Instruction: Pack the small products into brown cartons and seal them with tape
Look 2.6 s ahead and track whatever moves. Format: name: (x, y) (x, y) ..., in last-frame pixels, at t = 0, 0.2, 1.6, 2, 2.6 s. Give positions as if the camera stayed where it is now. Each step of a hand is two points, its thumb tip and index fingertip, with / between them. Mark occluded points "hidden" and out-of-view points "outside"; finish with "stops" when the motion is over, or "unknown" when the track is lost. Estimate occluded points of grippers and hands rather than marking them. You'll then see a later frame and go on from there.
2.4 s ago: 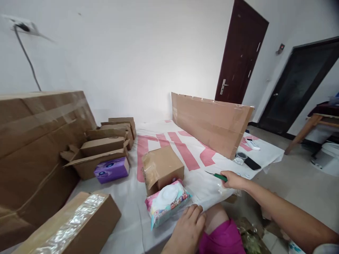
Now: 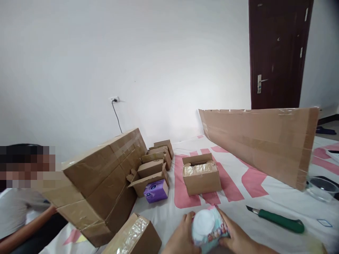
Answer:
pink and blue wet wipes pack: (209, 227) (203, 180) (207, 210) stops
small brown taped carton: (201, 175) (201, 175) (168, 196) (160, 198) (155, 182)
left hand: (196, 248)/(197, 214) (195, 197)/(193, 173) (167, 209)/(149, 214) (180, 209)/(165, 204) (167, 183)/(153, 188)
right hand: (218, 240)/(212, 208) (213, 189)/(212, 168) unknown

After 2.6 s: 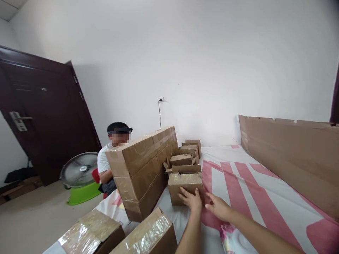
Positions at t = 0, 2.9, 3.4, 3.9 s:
pink and blue wet wipes pack: (236, 241) (236, 241) (187, 202) (182, 184)
small brown taped carton: (185, 186) (184, 182) (184, 182) (181, 169)
right hand: (209, 205)/(205, 194) (198, 189)/(199, 187) (189, 208)/(192, 197) (182, 191)/(189, 183)

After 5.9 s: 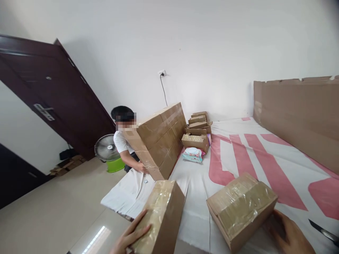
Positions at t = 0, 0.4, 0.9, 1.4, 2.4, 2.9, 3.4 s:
green utility knife: (326, 234) (326, 234) outside (262, 189) (291, 204) hidden hidden
brown carton with notched flaps: (242, 210) (235, 209) (235, 210) (241, 210) (241, 211) (239, 210) (231, 210)
right hand: (269, 225)/(270, 210) (271, 224)/(269, 210) (326, 242)/(318, 226) (272, 196)/(253, 182) (298, 201)/(277, 198) (296, 224)/(287, 217) (262, 237)/(258, 224)

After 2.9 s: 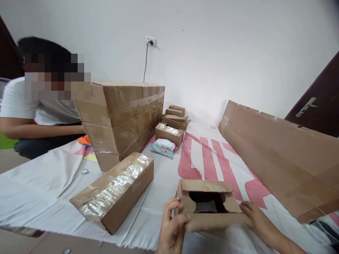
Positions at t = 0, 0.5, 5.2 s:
green and white drink carton: (206, 207) (206, 207) (250, 201)
left hand: (183, 221)/(189, 216) (159, 204)/(160, 200) unknown
right hand: (243, 212)/(236, 208) (223, 227)/(221, 216) (253, 212)/(245, 194)

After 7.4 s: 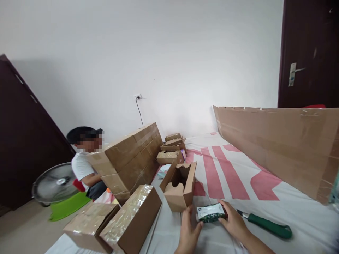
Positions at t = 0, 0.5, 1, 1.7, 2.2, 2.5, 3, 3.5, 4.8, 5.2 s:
green utility knife: (266, 225) (266, 225) (266, 225) (266, 225) (266, 225) (266, 225) (266, 225) (266, 225) (193, 210) (192, 206)
brown carton with notched flaps: (179, 186) (183, 187) (192, 187) (191, 188) (187, 192) (185, 193) stops
left hand: (197, 222)/(191, 207) (173, 190)/(169, 186) (184, 201)/(186, 195) (173, 194)/(173, 192) (170, 184)/(167, 176) (178, 191)/(177, 187) (177, 185)/(174, 188) (178, 183)/(177, 186) (182, 189)/(184, 189) (182, 188)/(184, 189)
right hand: (223, 219)/(217, 201) (223, 218)/(218, 201) (222, 219)/(218, 201) (223, 219)/(218, 201) (222, 219)/(218, 201) (222, 219)/(218, 201) (222, 218)/(218, 201) (221, 217)/(218, 201) (197, 217)/(193, 201) (195, 212)/(193, 198)

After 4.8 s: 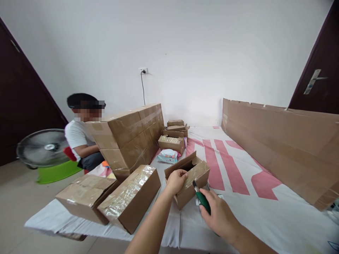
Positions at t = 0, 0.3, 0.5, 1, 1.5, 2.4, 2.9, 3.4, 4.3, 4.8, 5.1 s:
green utility knife: (202, 198) (200, 193) (199, 192) (204, 201) (205, 172) (302, 217) outside (276, 225) hidden hidden hidden
brown carton with notched flaps: (189, 179) (188, 179) (188, 179) (187, 179) (185, 179) (185, 177) (192, 177) (189, 177) (176, 163) (165, 162) (165, 162)
left hand: (188, 175)/(189, 176) (187, 174)/(188, 176) (187, 174)/(188, 175) (186, 175)/(187, 176) (187, 175)/(187, 176) (186, 174)/(187, 173) (193, 179)/(190, 171) (178, 187)/(171, 176) (171, 180)/(168, 171) (183, 190)/(183, 183) (197, 212)/(200, 194)
right hand: (203, 205)/(199, 189) (201, 199)/(198, 186) (200, 198)/(198, 184) (199, 188)/(197, 181) (201, 179)/(200, 165) (296, 216)/(295, 215) outside/(305, 252) (270, 226)/(268, 217) (187, 168)/(189, 165) (183, 173)/(184, 169) (216, 205)/(210, 191)

